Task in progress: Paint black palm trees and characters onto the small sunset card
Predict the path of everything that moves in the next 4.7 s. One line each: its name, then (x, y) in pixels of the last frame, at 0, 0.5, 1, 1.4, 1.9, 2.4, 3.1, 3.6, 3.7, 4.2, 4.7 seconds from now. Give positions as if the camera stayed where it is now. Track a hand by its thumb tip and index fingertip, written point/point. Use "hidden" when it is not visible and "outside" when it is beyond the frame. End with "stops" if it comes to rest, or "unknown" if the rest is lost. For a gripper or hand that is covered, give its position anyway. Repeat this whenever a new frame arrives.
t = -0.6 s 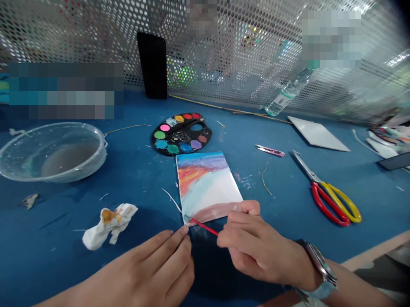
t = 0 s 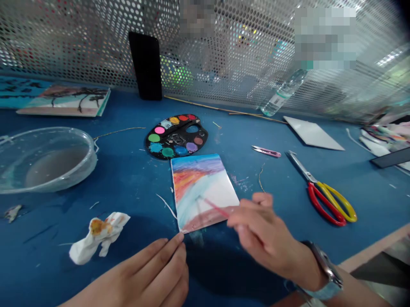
thin red paintbrush: (219, 210) (209, 217) (206, 227) (208, 222) (219, 198) (222, 190) (216, 193) (231, 182) (234, 181) (214, 207) (221, 178)
right hand: (240, 217)/(231, 225) (236, 224)/(224, 230) (229, 232)/(220, 241) (233, 225)/(225, 234) (239, 203)/(231, 212) (232, 201)/(224, 210) (232, 200)/(224, 209) (243, 189)/(234, 197) (250, 186)/(241, 194) (233, 208)/(225, 219) (243, 183)/(230, 192)

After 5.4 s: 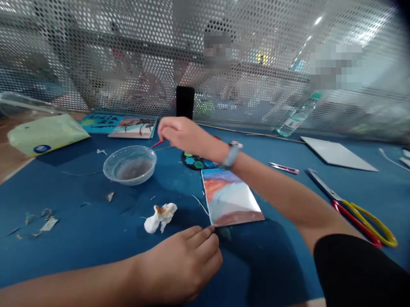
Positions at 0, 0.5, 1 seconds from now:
thin red paintbrush: (158, 143) (225, 141) (199, 135)
right hand: (163, 134)/(164, 143) (231, 135)/(228, 138) (199, 132)/(200, 136)

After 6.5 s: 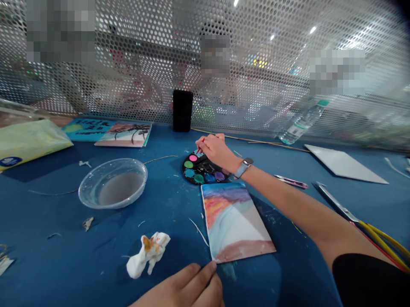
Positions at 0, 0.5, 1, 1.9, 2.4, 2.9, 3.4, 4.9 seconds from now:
right hand: (198, 138)/(200, 150) (202, 135)/(203, 144) (209, 144)/(206, 148) (205, 150)/(204, 152) stops

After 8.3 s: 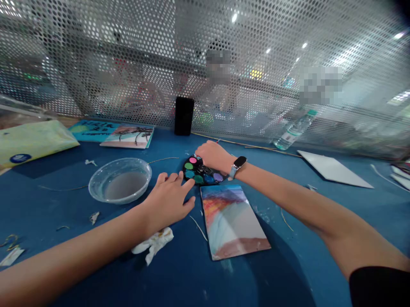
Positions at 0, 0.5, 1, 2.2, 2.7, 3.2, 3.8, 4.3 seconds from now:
thin red paintbrush: (197, 156) (198, 155) (198, 155) (203, 149) (201, 185) (208, 195) (208, 139) (203, 148)
crumpled paint-stained white tissue: (154, 243) (154, 243) (154, 243) (171, 181) (180, 192) (192, 205) (180, 221) (180, 219)
left hand: (190, 198)/(190, 183) (191, 199)/(190, 183) (190, 199)/(190, 183) (186, 173)/(177, 179) unknown
right hand: (202, 156)/(200, 158) (204, 154)/(201, 156) (205, 155)/(202, 157) (205, 147)/(201, 151) (217, 187)/(204, 197) (229, 198)/(214, 207) (209, 118)/(205, 139) (200, 137)/(201, 151)

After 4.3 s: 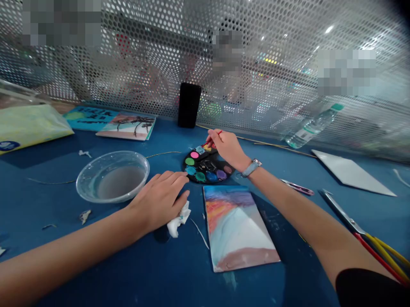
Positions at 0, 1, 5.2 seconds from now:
thin red paintbrush: (209, 142) (208, 147) (291, 191)
left hand: (186, 196)/(187, 184) (187, 193)/(185, 183) outside
right hand: (206, 130)/(206, 146) (212, 129)/(209, 145) (303, 195)/(290, 193)

